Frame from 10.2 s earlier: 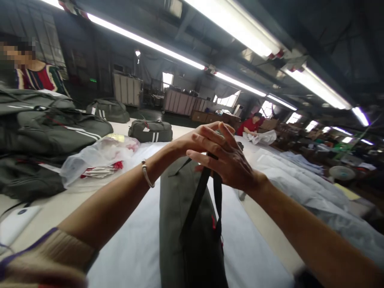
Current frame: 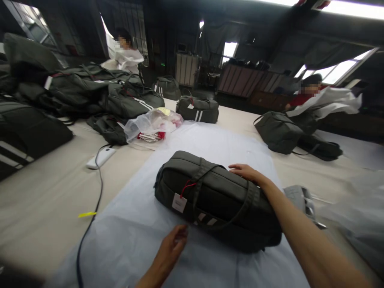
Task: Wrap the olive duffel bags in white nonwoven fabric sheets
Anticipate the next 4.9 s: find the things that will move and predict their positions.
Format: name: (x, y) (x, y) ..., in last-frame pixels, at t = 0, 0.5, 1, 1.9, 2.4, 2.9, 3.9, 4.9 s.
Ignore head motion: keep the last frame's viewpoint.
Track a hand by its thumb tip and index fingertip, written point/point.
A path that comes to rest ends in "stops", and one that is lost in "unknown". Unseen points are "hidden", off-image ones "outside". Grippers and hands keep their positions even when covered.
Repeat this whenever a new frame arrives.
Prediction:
olive duffel bag with white stripes: (216, 202) (214, 197) (200, 190) hidden hidden (203, 198) (200, 205) (200, 205)
white nonwoven fabric sheet: (192, 224) (192, 224) (192, 224) (192, 224) (201, 163) (208, 162) (241, 181) (208, 185)
right hand: (231, 169)/(228, 168) (230, 171)/(226, 169) (226, 174)/(221, 170) (242, 147)/(243, 144) (241, 149)/(243, 146) (255, 137)/(259, 138) (254, 216)/(246, 216) (270, 243)/(254, 236)

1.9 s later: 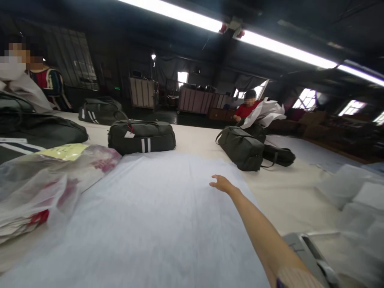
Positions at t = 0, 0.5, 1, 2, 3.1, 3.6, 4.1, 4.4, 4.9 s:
white nonwoven fabric sheet: (159, 224) (160, 224) (164, 252) hidden hidden hidden hidden hidden hidden
right hand: (212, 184)/(212, 178) (212, 186)/(213, 179) (224, 179)/(230, 178) unknown

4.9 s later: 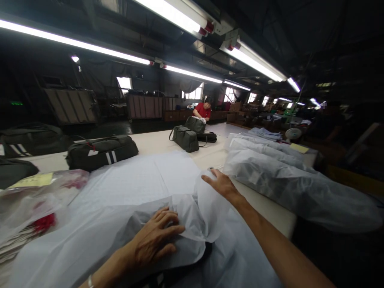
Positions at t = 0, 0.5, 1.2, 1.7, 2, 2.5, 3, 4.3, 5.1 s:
white nonwoven fabric sheet: (156, 236) (157, 231) (154, 237) (136, 251) (120, 258) (123, 251) (121, 255) (151, 275) outside
left hand: (175, 251)/(186, 231) (175, 249)/(185, 233) (175, 257)/(187, 245) (176, 263)/(182, 249) (176, 267)/(179, 255) (72, 218)/(76, 224) (54, 227)/(59, 223) (172, 246)/(188, 233) (175, 241)/(187, 231)
right hand: (204, 178)/(210, 172) (221, 175)/(222, 174) (243, 206)/(244, 200) (196, 233)/(197, 236) (170, 208)/(169, 198) (174, 215)/(170, 201) (174, 222)/(168, 205) (194, 268)/(188, 248) outside

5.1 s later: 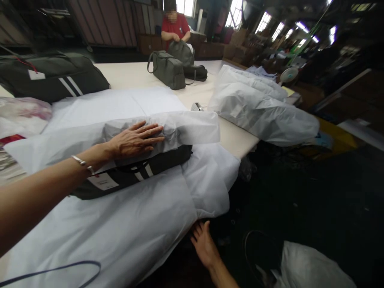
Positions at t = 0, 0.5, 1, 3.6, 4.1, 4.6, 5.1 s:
white nonwoven fabric sheet: (132, 192) (135, 202) (141, 200) (129, 152) (134, 167) (107, 175) (92, 159)
left hand: (152, 146)/(164, 140) (153, 146)/(163, 138) (157, 146)/(163, 138) (139, 150)/(153, 147) unknown
right hand: (211, 223)/(197, 219) (215, 215)/(200, 213) (205, 219)/(205, 218) (146, 99)/(152, 107) (158, 111)/(160, 110) (159, 111)/(160, 110) (159, 109)/(162, 108)

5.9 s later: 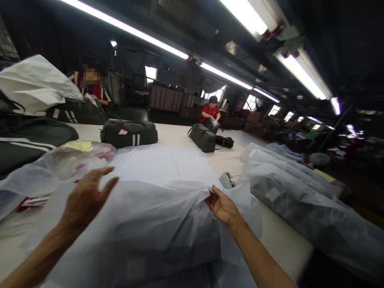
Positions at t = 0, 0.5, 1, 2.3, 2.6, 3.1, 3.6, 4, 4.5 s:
white nonwoven fabric sheet: (159, 232) (179, 230) (192, 227) (189, 218) (186, 219) (185, 216) (164, 219) (159, 233) (159, 230)
left hand: (118, 180)/(115, 171) (206, 191)/(203, 184) (208, 187)/(203, 187) (201, 185)/(196, 187) (201, 184)/(198, 187) (196, 184)/(196, 184) (194, 182)/(190, 182) (129, 185)/(118, 191) (111, 195)/(102, 200)
right hand: (211, 187)/(211, 188) (216, 185)/(213, 186) (257, 241)/(250, 232) (262, 206)/(262, 203) (224, 184)/(224, 178) (219, 177)/(217, 176) (194, 197)/(192, 186) stops

